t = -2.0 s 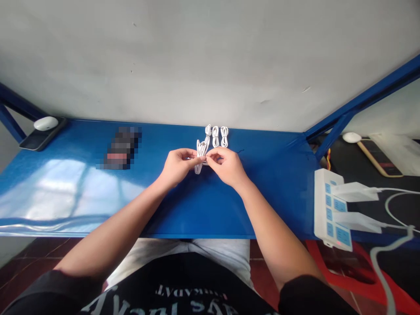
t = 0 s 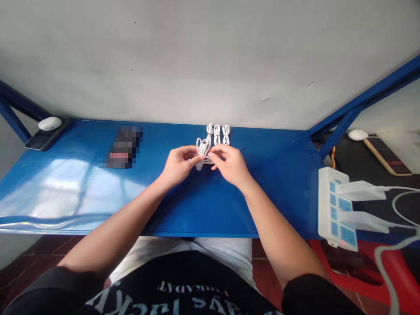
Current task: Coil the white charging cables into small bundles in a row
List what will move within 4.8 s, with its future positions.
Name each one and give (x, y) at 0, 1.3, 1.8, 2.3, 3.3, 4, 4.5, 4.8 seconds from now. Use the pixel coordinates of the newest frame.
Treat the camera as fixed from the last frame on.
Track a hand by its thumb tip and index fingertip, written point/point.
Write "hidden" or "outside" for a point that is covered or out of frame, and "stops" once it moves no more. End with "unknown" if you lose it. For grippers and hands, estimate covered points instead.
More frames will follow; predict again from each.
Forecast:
coiled white charging cable: (203, 152) (197, 149) (205, 160) (207, 177) (202, 174) stops
black twist tie: hidden (216, 146) (254, 141) (252, 146) (247, 140) stops
left hand: (207, 157)/(205, 153) (203, 152)/(195, 146) (209, 165)/(207, 160) (203, 178)/(209, 177) (192, 177)/(199, 173) (189, 179)/(191, 170) (189, 176)/(196, 173) (188, 176)/(197, 173)
right hand: (208, 154)/(207, 154) (217, 146)/(218, 149) (253, 133)/(253, 133) (256, 149)/(253, 148) (213, 176)/(212, 176) (209, 182)/(207, 172) (208, 183)/(212, 178) (210, 183)/(206, 171)

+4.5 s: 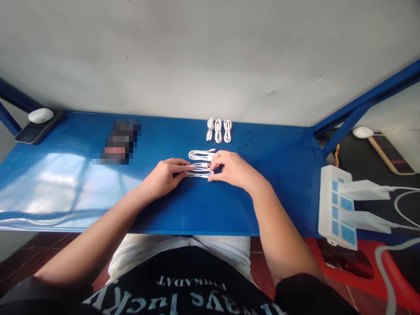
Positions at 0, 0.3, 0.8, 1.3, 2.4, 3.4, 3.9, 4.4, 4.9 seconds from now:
coiled white charging cable: (210, 129) (210, 129) (210, 129) (210, 129) hidden (208, 148) (205, 149) stops
right hand: (208, 180)/(212, 175) (210, 181)/(206, 168) (215, 181)/(211, 166) (212, 180)/(215, 172) (224, 145)/(226, 149) (210, 151)/(206, 150) (208, 153)/(209, 161) (208, 154)/(211, 150) (210, 153)/(206, 152)

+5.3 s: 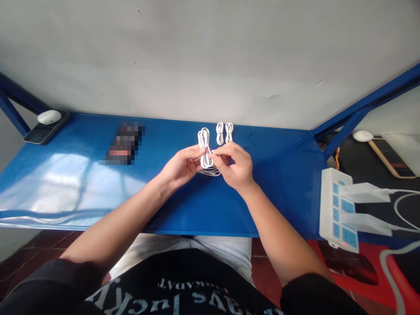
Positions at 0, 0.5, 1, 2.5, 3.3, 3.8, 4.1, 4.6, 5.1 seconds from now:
coiled white charging cable: (205, 148) (209, 154) (207, 148) (211, 188) (210, 180) stops
coiled white charging cable: (229, 132) (229, 132) (229, 132) (229, 132) (230, 133) (237, 131) (216, 130) (197, 143) (206, 153)
black twist tie: (209, 151) (217, 146) (222, 151) (251, 146) hidden hidden hidden hidden hidden
left hand: (207, 150)/(207, 150) (209, 156)/(216, 149) (209, 157)/(213, 144) (201, 195)/(211, 189) (207, 178)/(210, 173) (210, 162)/(210, 163) (209, 145)/(212, 146) (201, 148)/(204, 142) (204, 158)/(211, 150)
right hand: (213, 157)/(212, 158) (218, 144)/(219, 146) (222, 147)/(222, 147) (255, 148)/(254, 146) (229, 144)/(228, 142) (243, 133)/(241, 134) (229, 140)/(226, 140) (206, 153)/(206, 153) (207, 153)/(207, 155)

